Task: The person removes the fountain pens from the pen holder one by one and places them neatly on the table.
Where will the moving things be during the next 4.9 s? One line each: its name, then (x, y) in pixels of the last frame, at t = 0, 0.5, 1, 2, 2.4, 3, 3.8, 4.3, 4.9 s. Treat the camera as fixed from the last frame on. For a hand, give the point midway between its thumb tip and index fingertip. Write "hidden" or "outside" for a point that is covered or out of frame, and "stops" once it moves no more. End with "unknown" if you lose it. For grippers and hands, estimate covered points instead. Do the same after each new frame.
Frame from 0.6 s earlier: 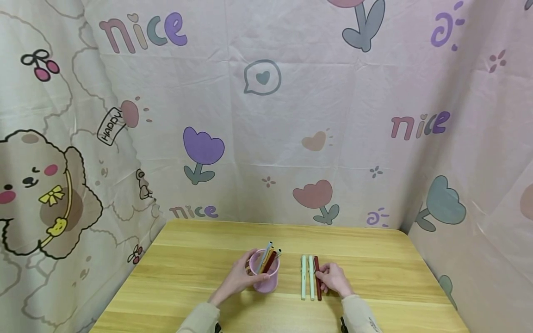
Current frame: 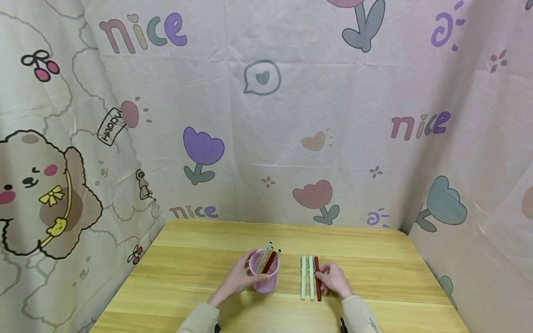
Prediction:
right hand: (314, 277) (314, 278) (314, 277) (314, 274) (313, 273) (307, 271) (289, 267) (276, 262) (270, 265)

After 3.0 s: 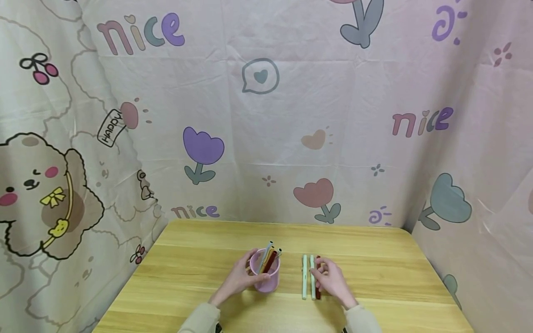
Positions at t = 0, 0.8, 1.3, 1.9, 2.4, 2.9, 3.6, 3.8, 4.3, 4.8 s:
dark red fountain pen: (268, 265) (268, 265) (268, 265) (269, 267) (270, 269) (271, 268) (277, 264) (279, 263) (283, 259) (285, 258)
right hand: (308, 270) (289, 266) (276, 261) (270, 264) (270, 266) (273, 264) (283, 255) (283, 255) (287, 251) (291, 249)

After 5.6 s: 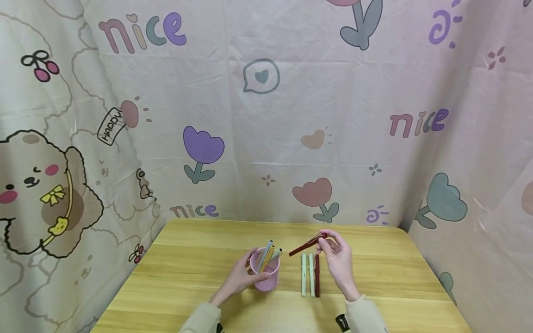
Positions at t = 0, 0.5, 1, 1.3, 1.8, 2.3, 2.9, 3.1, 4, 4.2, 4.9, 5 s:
dark red fountain pen: (308, 244) (321, 242) (331, 243) (336, 248) (337, 257) (337, 263) (336, 269) stops
right hand: (314, 238) (330, 235) (340, 234) (340, 236) (335, 244) (332, 251) (329, 258) stops

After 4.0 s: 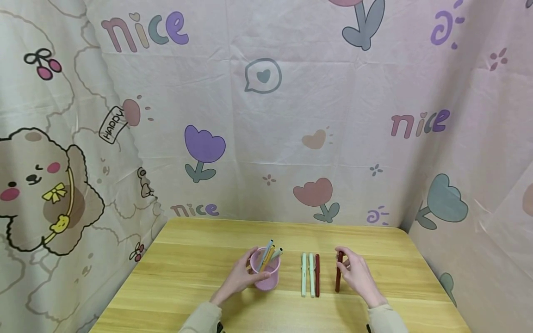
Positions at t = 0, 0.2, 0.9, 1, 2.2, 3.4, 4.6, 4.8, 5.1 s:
dark red fountain pen: (339, 271) (339, 271) (338, 270) (338, 270) (329, 274) (325, 276) stops
right hand: (332, 260) (334, 263) (333, 259) (333, 259) (326, 267) (321, 269) stops

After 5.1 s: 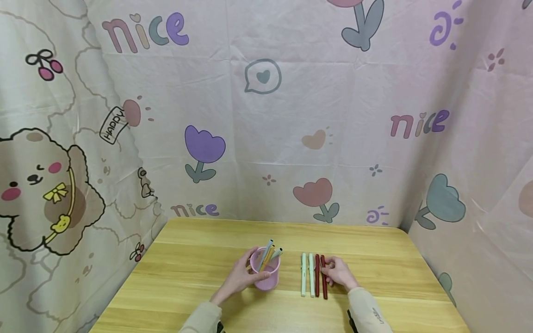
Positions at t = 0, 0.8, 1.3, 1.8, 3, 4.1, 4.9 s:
dark red fountain pen: (324, 277) (324, 277) (324, 278) (325, 278) (327, 287) stops
right hand: (320, 270) (320, 270) (320, 269) (322, 267) (306, 261) (285, 258) (273, 256)

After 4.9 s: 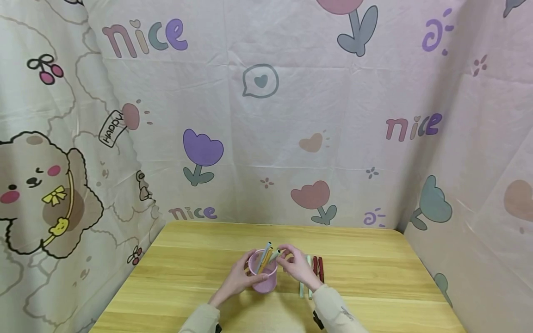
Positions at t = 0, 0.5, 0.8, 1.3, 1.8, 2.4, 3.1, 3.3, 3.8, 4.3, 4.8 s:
pale green fountain pen: (270, 262) (270, 262) (270, 263) (273, 263) (277, 260) (285, 254) (296, 248) (300, 247) (311, 245) (319, 245) (325, 248)
right hand: (271, 258) (270, 259) (270, 259) (273, 257) (277, 255) (287, 250) (299, 244) (304, 243) (316, 240) (322, 242) (325, 247)

